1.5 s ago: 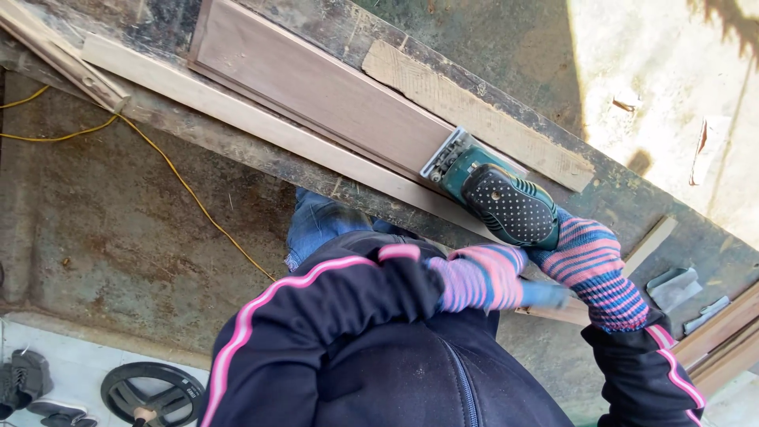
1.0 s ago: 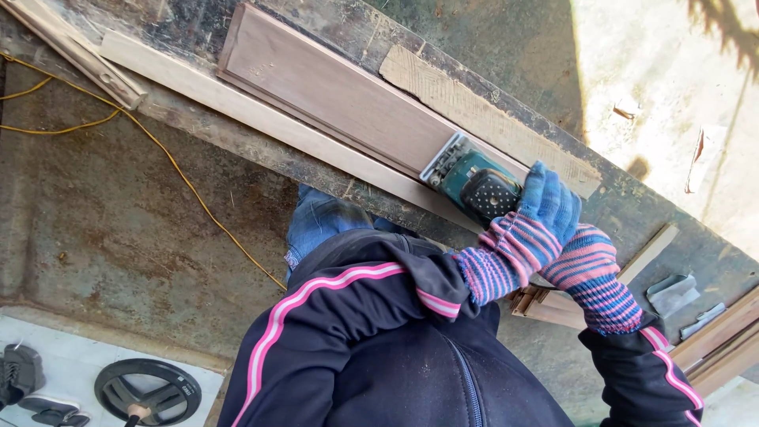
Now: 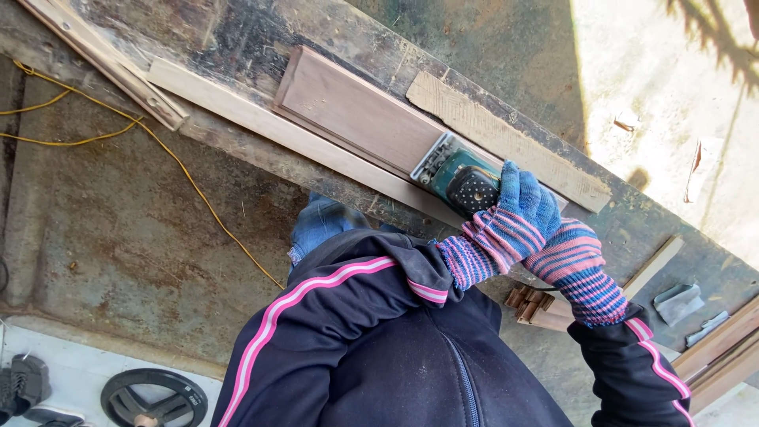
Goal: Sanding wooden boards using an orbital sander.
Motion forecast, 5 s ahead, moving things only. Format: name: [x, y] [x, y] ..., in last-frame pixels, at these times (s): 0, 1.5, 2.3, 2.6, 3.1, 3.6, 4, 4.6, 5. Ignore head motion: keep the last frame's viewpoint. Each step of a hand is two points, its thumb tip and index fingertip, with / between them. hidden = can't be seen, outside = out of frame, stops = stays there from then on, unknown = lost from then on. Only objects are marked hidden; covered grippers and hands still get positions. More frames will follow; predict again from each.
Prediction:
teal and black orbital sander: [474, 189] [449, 171] [446, 171] [443, 170] [440, 167] [431, 161] [430, 159] [416, 141] [397, 131]
left hand: [544, 219]/[541, 199] [519, 199]/[515, 178] [515, 197]/[514, 174] [511, 194]/[506, 176] [510, 194]/[502, 177] [501, 188]/[494, 171] [498, 186]/[490, 170] [485, 169]/[481, 151] [464, 158]/[467, 131]
right hand: [517, 245]/[538, 229] [523, 212]/[541, 221] [548, 206]/[566, 214] [554, 203]/[573, 213] [507, 206]/[541, 208] [486, 207]/[511, 204] [519, 195]/[537, 205] [496, 183]/[521, 185] [458, 181]/[482, 183]

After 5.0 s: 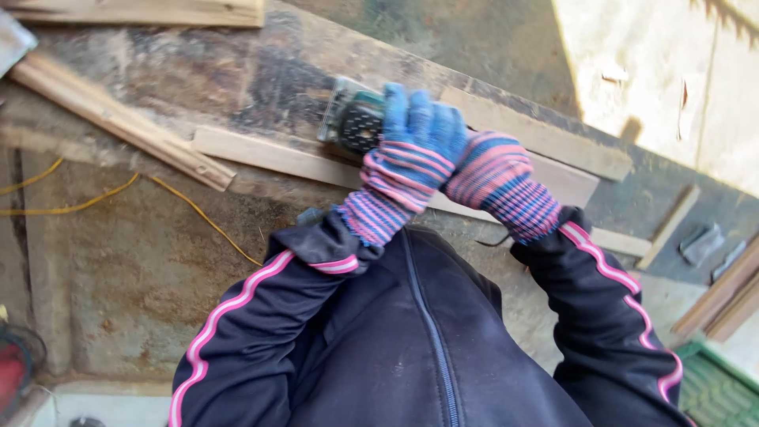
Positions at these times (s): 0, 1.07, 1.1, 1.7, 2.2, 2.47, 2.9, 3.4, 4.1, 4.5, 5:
teal and black orbital sander: [377, 125] [339, 140] [344, 142] [478, 197] [514, 195] [511, 193] [509, 189] [509, 181] [496, 177] [490, 175] [480, 174]
left hand: [449, 138]/[448, 111] [321, 168]/[350, 112] [326, 174]/[357, 115] [528, 220]/[531, 199] [590, 204]/[579, 191] [588, 208]/[575, 203] [569, 214]/[557, 206] [569, 217]/[569, 199] [570, 193]/[562, 187] [561, 194]/[558, 179] [550, 192]/[547, 175]
right hand: [448, 162]/[472, 159] [349, 140]/[367, 140] [360, 146]/[378, 144] [518, 243]/[525, 241] [566, 234]/[572, 220] [557, 240]/[566, 224] [557, 236]/[575, 223] [554, 230]/[564, 211] [542, 228]/[555, 209] [536, 223]/[546, 205] [526, 223]/[531, 204]

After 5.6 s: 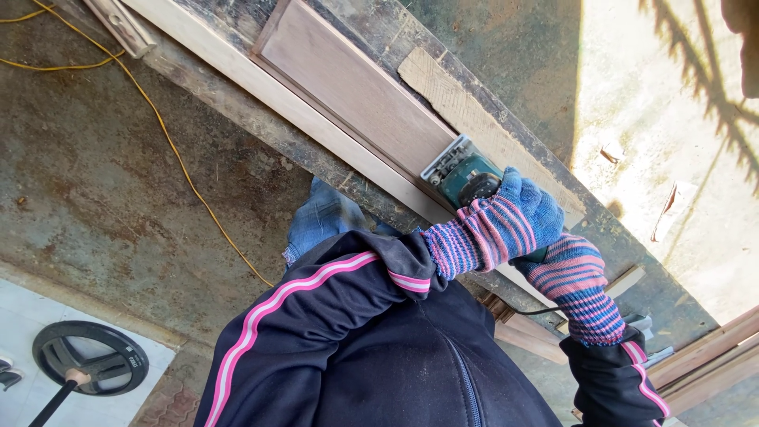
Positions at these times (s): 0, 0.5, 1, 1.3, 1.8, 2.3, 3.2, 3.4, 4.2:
teal and black orbital sander: [480, 191] [466, 180] [458, 177] [456, 173] [450, 165] [445, 163] [433, 144] [430, 141] [408, 111]
left hand: [547, 234]/[549, 218] [534, 218]/[529, 207] [527, 216]/[525, 200] [523, 215]/[524, 197] [512, 215]/[520, 194] [505, 208]/[508, 192] [491, 190]/[501, 173] [489, 187]/[499, 168] [444, 147]/[481, 108]
right hand: [508, 259]/[525, 242] [499, 242]/[502, 223] [485, 241]/[496, 219] [484, 242]/[501, 219] [478, 235]/[495, 219] [466, 231]/[488, 219] [456, 218]/[483, 208] [455, 215]/[472, 201] [439, 167]/[460, 171]

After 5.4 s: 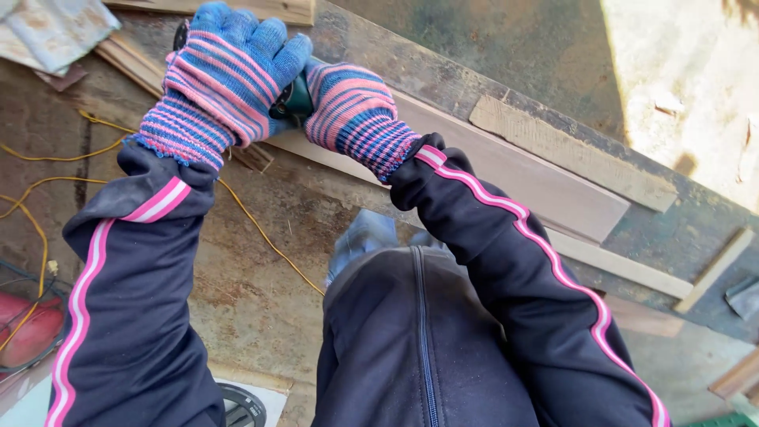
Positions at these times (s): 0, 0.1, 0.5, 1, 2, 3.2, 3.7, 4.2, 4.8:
teal and black orbital sander: [255, 77] [260, 68] [442, 127] [570, 188] [566, 189] [557, 172] [546, 166] [531, 156] [496, 151]
left hand: [276, 109]/[299, 46] [288, 107]/[309, 34] [458, 108]/[491, 64] [636, 219]/[662, 189] [625, 241]/[630, 199] [621, 247]/[622, 182] [601, 236]/[625, 153] [585, 226]/[602, 146] [550, 215]/[559, 134]
right hand: [321, 115]/[335, 108] [326, 108]/[336, 93] [467, 179]/[483, 137] [604, 254]/[623, 244] [607, 249]/[624, 233] [599, 229]/[614, 214] [591, 226]/[608, 205] [572, 211]/[597, 194] [545, 203]/[562, 177]

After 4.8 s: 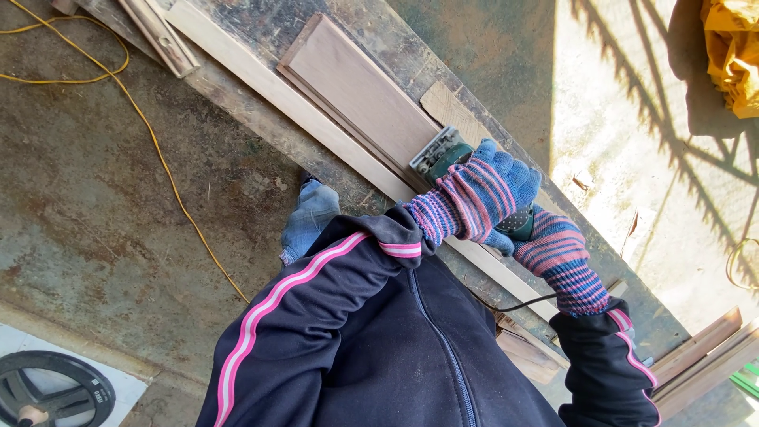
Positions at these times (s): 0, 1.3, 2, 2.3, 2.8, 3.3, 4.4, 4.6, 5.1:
teal and black orbital sander: [467, 183] [454, 160] [403, 119] [386, 95] [340, 41] [363, 63] [508, 217] [503, 213] [500, 211]
left hand: [505, 255]/[529, 183] [477, 226]/[505, 140] [428, 184]/[459, 97] [408, 168]/[441, 70] [356, 118]/[409, 6] [386, 117]/[453, 41] [560, 252]/[582, 224] [556, 249]/[580, 222] [552, 248]/[574, 226]
right hand: [497, 243]/[515, 224] [475, 211]/[490, 203] [434, 174]/[456, 163] [408, 152]/[430, 136] [379, 109]/[394, 100] [422, 133]/[463, 106] [538, 276]/[552, 270] [537, 273]/[557, 270] [527, 271]/[552, 266]

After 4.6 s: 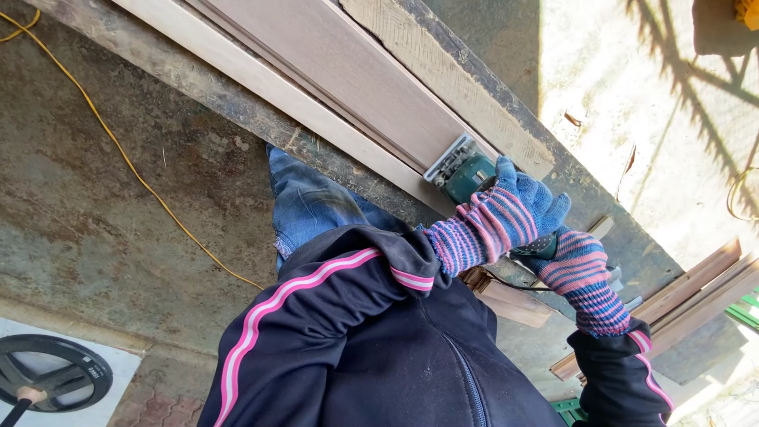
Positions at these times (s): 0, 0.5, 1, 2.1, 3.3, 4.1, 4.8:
teal and black orbital sander: [485, 191] [482, 189] [474, 184] [459, 176] [436, 153] [395, 95] [475, 142]
left hand: [538, 229]/[564, 199] [534, 228]/[558, 204] [525, 221]/[550, 194] [510, 212]/[534, 180] [466, 171]/[505, 142] [395, 126]/[455, 65] [412, 211]/[485, 169]
right hand: [519, 253]/[540, 249] [508, 252]/[534, 245] [506, 247]/[523, 240] [492, 239]/[503, 224] [463, 213]/[473, 198] [422, 150]/[435, 137] [494, 170]/[494, 180]

